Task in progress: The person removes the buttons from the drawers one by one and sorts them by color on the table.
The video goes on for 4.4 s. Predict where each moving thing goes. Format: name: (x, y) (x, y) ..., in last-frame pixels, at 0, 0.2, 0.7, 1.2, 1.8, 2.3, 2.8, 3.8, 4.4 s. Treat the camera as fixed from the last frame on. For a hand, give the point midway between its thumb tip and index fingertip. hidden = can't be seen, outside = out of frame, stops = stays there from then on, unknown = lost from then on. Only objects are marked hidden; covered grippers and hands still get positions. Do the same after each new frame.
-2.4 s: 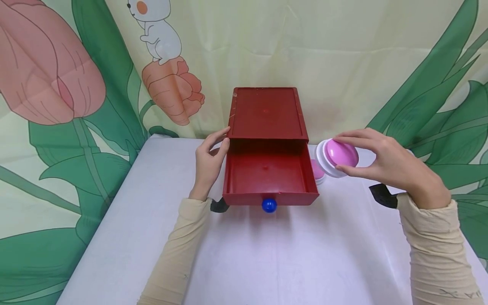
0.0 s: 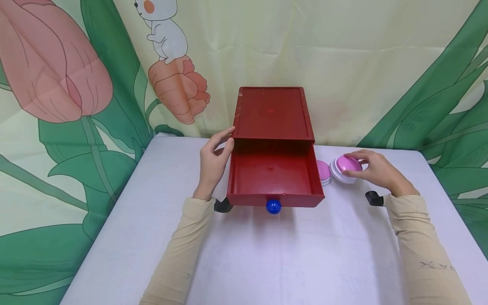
right hand: (348, 165) (349, 166) (350, 168) (347, 169) (347, 168) (347, 168) (344, 172) (336, 180) (335, 187)

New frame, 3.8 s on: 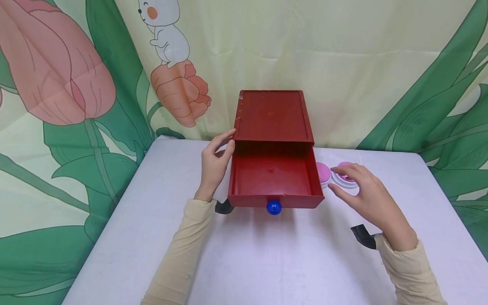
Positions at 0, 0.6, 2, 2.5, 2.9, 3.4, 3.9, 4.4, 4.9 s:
right hand: (336, 182) (334, 188) (317, 211) (302, 213) (293, 212) (281, 215) (275, 217) (272, 214) (272, 215)

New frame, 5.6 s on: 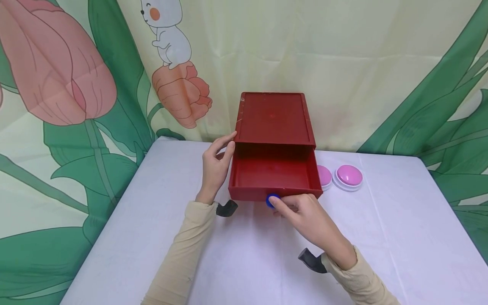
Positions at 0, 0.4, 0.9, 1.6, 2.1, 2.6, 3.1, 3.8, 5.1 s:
red drawer with blue knob: (274, 175) (275, 172) (275, 168) (275, 162) (275, 159) (274, 157) stops
right hand: (271, 208) (270, 202) (271, 194) (271, 182) (270, 175) (270, 169) (270, 163) (272, 162) (272, 177)

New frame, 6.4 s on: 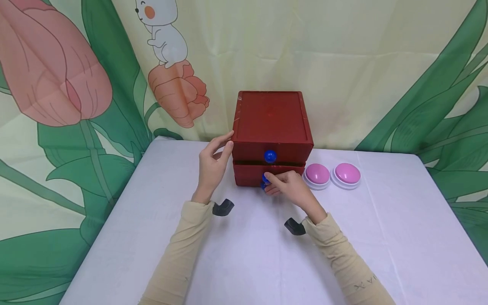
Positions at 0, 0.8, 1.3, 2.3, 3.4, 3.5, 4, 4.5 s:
red drawer with blue knob: (268, 171) (268, 175) (269, 178) (269, 182) (270, 189) (271, 189) (270, 191) (270, 193)
right hand: (267, 183) (267, 190) (267, 193) (267, 203) (268, 217) (269, 217) (268, 219) (268, 223)

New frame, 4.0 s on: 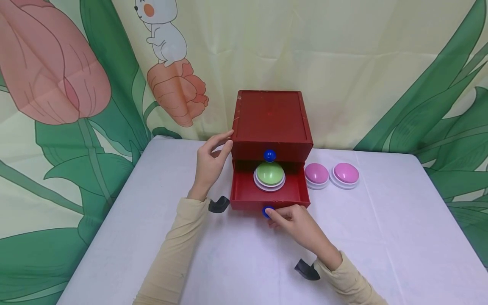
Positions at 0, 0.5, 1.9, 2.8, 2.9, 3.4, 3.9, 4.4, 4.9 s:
right hand: (267, 219) (267, 222) (271, 224) (286, 214) (289, 212) (294, 200) (291, 191) (283, 188) (281, 184)

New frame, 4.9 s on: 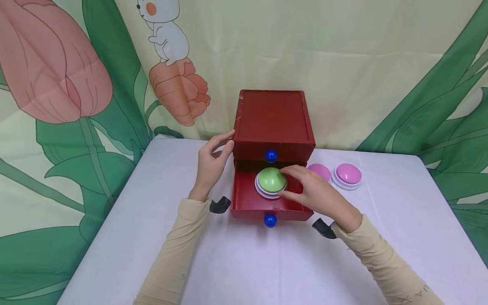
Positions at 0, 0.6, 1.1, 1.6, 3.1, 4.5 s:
green button with white base: (271, 182) (271, 182) (271, 183) (272, 184) (290, 181) (327, 181)
right hand: (283, 185) (279, 183) (275, 184) (274, 185) (296, 183) (335, 184)

